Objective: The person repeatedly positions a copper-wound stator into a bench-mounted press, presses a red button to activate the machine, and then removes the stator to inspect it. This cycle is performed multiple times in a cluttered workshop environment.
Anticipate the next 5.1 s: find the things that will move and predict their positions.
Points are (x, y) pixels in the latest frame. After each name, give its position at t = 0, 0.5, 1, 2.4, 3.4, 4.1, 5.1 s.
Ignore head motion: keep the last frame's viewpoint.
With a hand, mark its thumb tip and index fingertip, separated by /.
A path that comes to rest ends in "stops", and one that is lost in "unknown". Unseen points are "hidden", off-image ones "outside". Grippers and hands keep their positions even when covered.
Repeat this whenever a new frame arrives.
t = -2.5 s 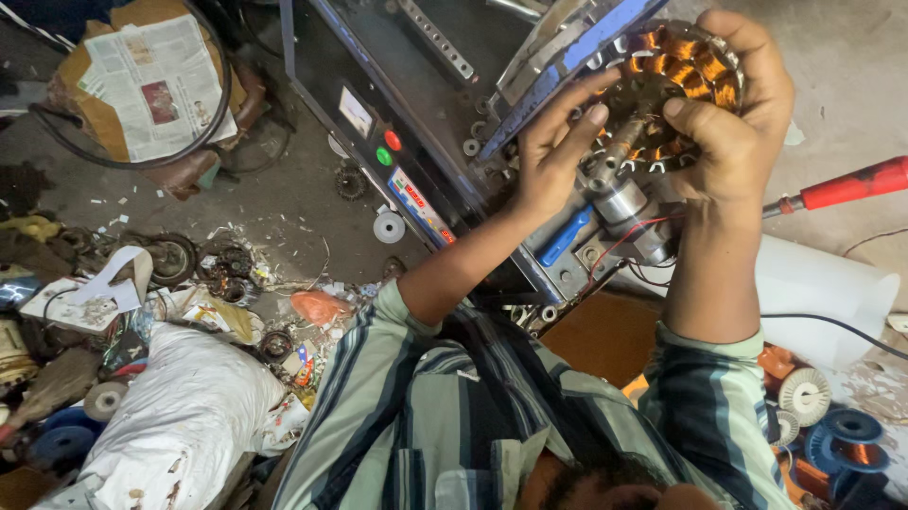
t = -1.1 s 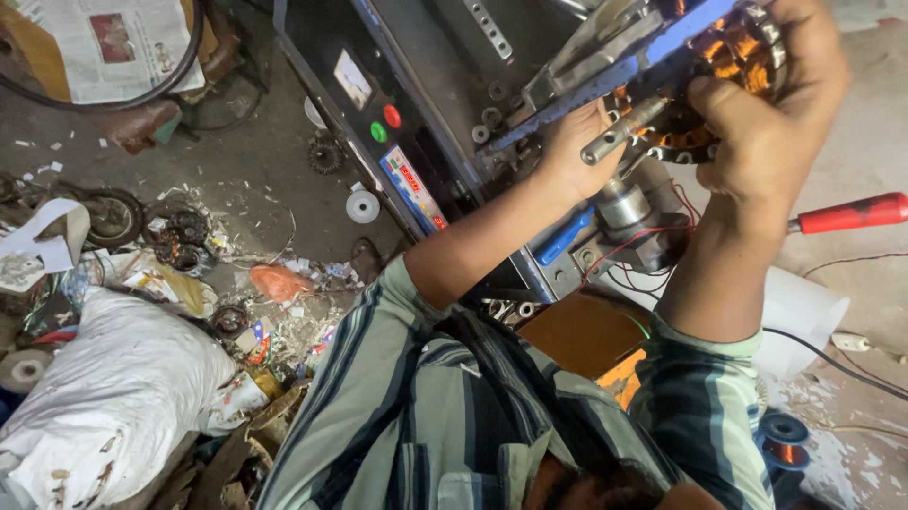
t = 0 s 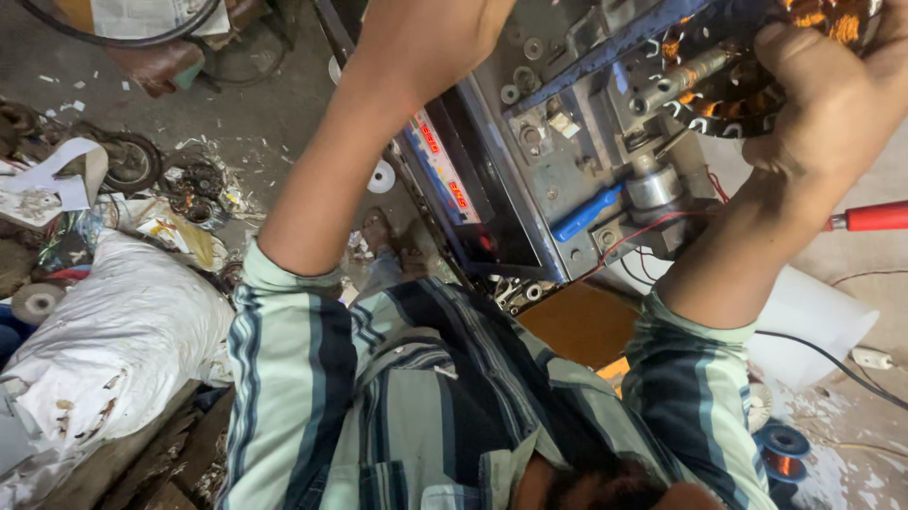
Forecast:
copper-wound stator with shaft: (752, 54) (743, 54) (729, 58) (749, 60) (748, 60) (755, 63) (761, 60)
right hand: (779, 46)/(819, 2) (781, 63)/(799, 49) (762, 66)/(782, 45) (769, 60)/(804, 11) (770, 52)/(814, 0) (781, 56)/(814, 24) (776, 49)/(784, 39)

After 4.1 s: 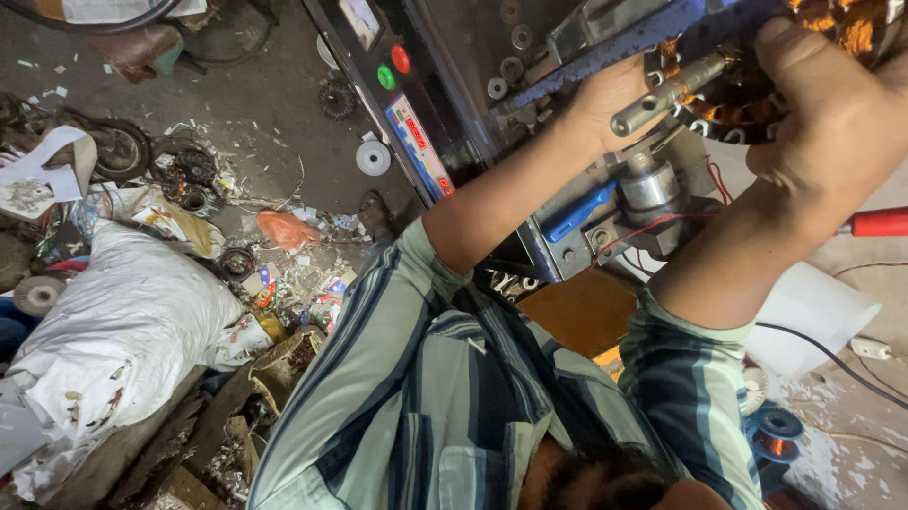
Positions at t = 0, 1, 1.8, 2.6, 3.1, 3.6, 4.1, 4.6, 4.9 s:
left hand: (645, 36)/(673, 32) (646, 22)/(684, 17) (635, 37)/(665, 35) (644, 42)/(673, 42) (634, 38)/(661, 38) (649, 36)/(672, 39) (655, 39)/(676, 48) stops
right hand: (782, 48)/(816, 15) (777, 42)/(785, 31) (746, 49)/outside (757, 55)/outside (763, 68)/outside (766, 49)/outside (766, 58)/outside (765, 56)/outside (768, 52)/outside

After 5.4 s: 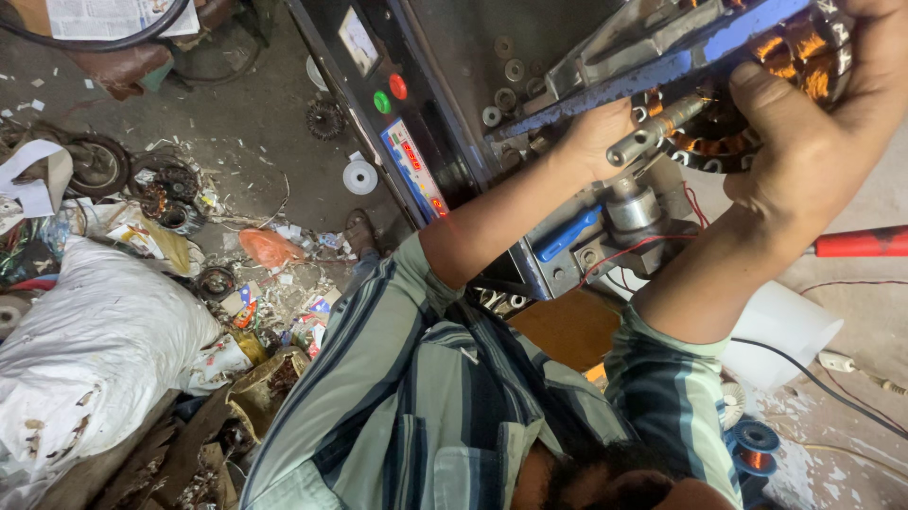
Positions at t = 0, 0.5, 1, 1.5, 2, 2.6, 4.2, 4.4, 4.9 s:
copper-wound stator with shaft: (739, 85) (738, 86) (740, 87) (739, 90) (742, 89) (744, 90) (734, 67) (724, 58) (721, 61)
right hand: (743, 83)/(800, 27) (741, 83)/(800, 22) (743, 87)/(799, 29) (742, 83)/(798, 28) (746, 83)/(802, 18) (748, 85)/(800, 25) (738, 43)/(755, 1) (730, 41)/(716, 34) (727, 41)/(715, 34)

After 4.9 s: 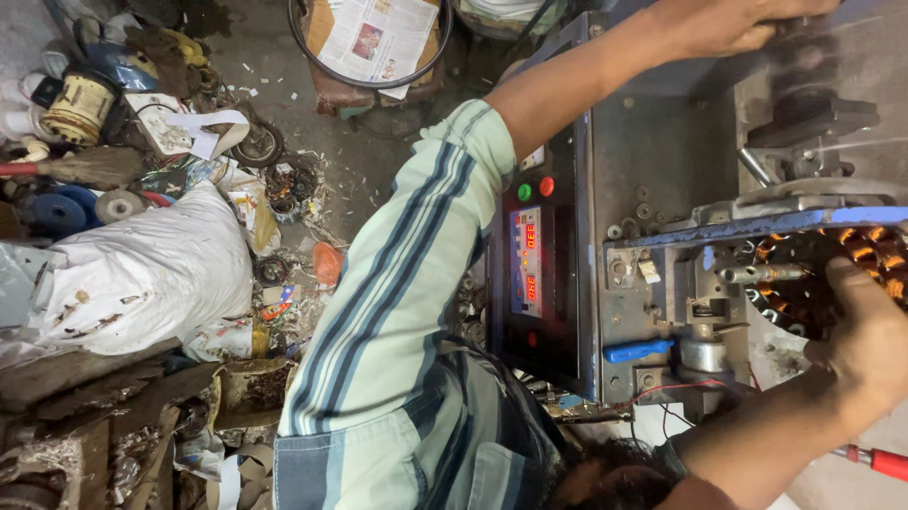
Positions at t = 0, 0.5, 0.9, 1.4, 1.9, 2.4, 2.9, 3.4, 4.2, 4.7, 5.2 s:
copper-wound stator with shaft: (830, 278) (816, 270) (822, 278) (845, 279) (832, 282) (849, 288) (822, 301) (816, 299) (821, 287) (811, 286) (806, 269)
left hand: (769, 23)/(828, 4) (866, 6)/outside (895, 23)/outside (777, 101)/(772, 53) (743, 298)/(749, 230) (786, 291)/(799, 219) (763, 271)/(812, 246) (767, 266)/(805, 249) (781, 265)/(811, 241) (805, 275)/(842, 244) (801, 241)/(823, 220)
right hand: (841, 265)/(831, 257) (822, 267)/(870, 233) (833, 272)/(880, 238) (858, 273)/outside (842, 276)/outside (879, 297)/outside (812, 318)/(897, 314) (790, 323)/(900, 289) (806, 300)/(881, 286) (794, 312)/(862, 281) (811, 304)/(882, 257)

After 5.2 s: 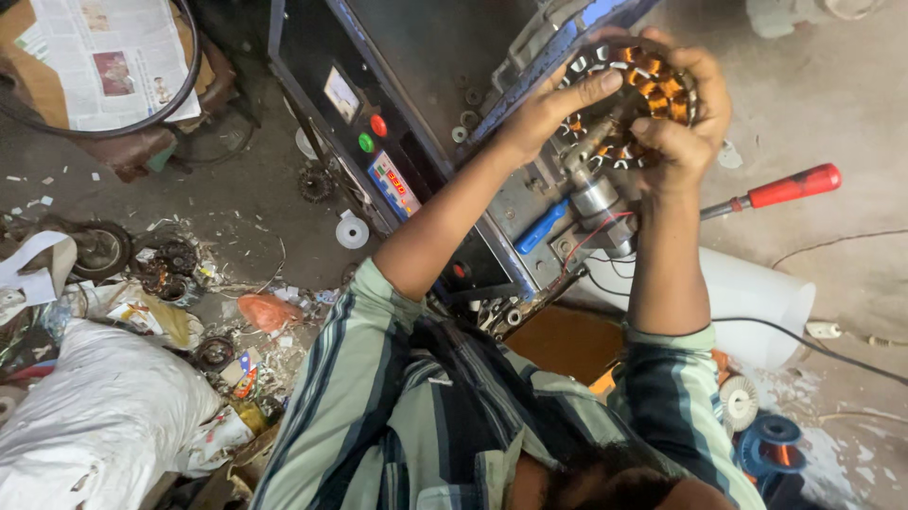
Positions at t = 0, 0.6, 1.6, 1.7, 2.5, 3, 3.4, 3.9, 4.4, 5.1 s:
copper-wound stator with shaft: (627, 102) (633, 90) (649, 92) (655, 92) (650, 103) (636, 98) (646, 90) (638, 97) (647, 88) (636, 86)
left hand: (608, 81)/(617, 45) (597, 74)/(617, 62) (594, 98)/(612, 73) (604, 108)/(619, 75) (535, 175)/(541, 150) (369, 148)/(363, 125) (361, 126)/(344, 104) (360, 138)/(348, 115) (471, 172)/(470, 156) (565, 78)/(582, 67)
right hand: (647, 132)/(673, 58) (650, 109)/(678, 25) (661, 96)/(665, 62) (663, 98)/(672, 69) (661, 110)/(673, 96) (654, 105)/(659, 88) (655, 100)/(657, 83) (669, 88)/(668, 67) (668, 88)/(662, 67) (652, 84)/(637, 64)

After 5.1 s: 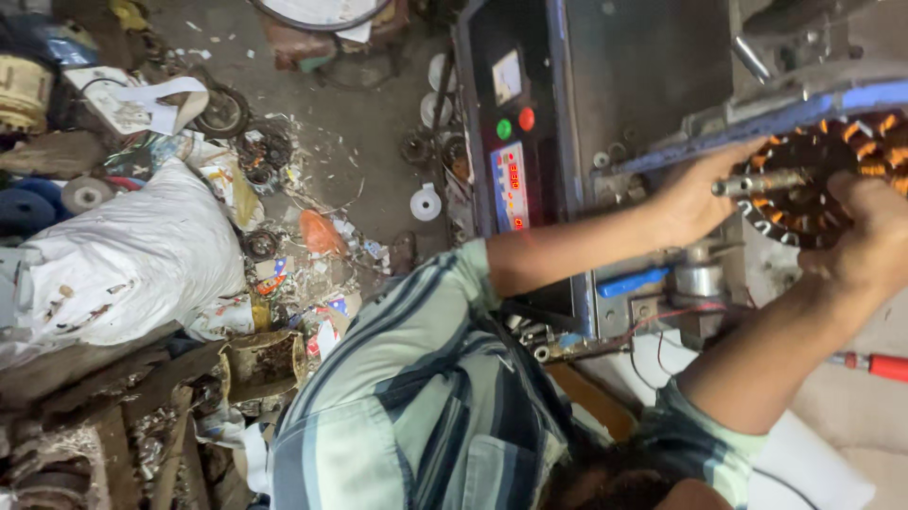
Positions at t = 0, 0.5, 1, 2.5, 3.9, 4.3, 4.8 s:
left hand: (750, 142)/(773, 139) (736, 139)/(759, 134) (736, 142)/(760, 134) (744, 139)/(771, 138) (755, 139)/(781, 144) (763, 136)/(793, 135) (771, 143)/(802, 132)
right hand: (851, 184)/(845, 158) (838, 186)/(825, 170) (831, 206)/(867, 153) (871, 185)/outside (849, 188)/(866, 146) (842, 183)/(839, 144) (848, 185)/(841, 157)

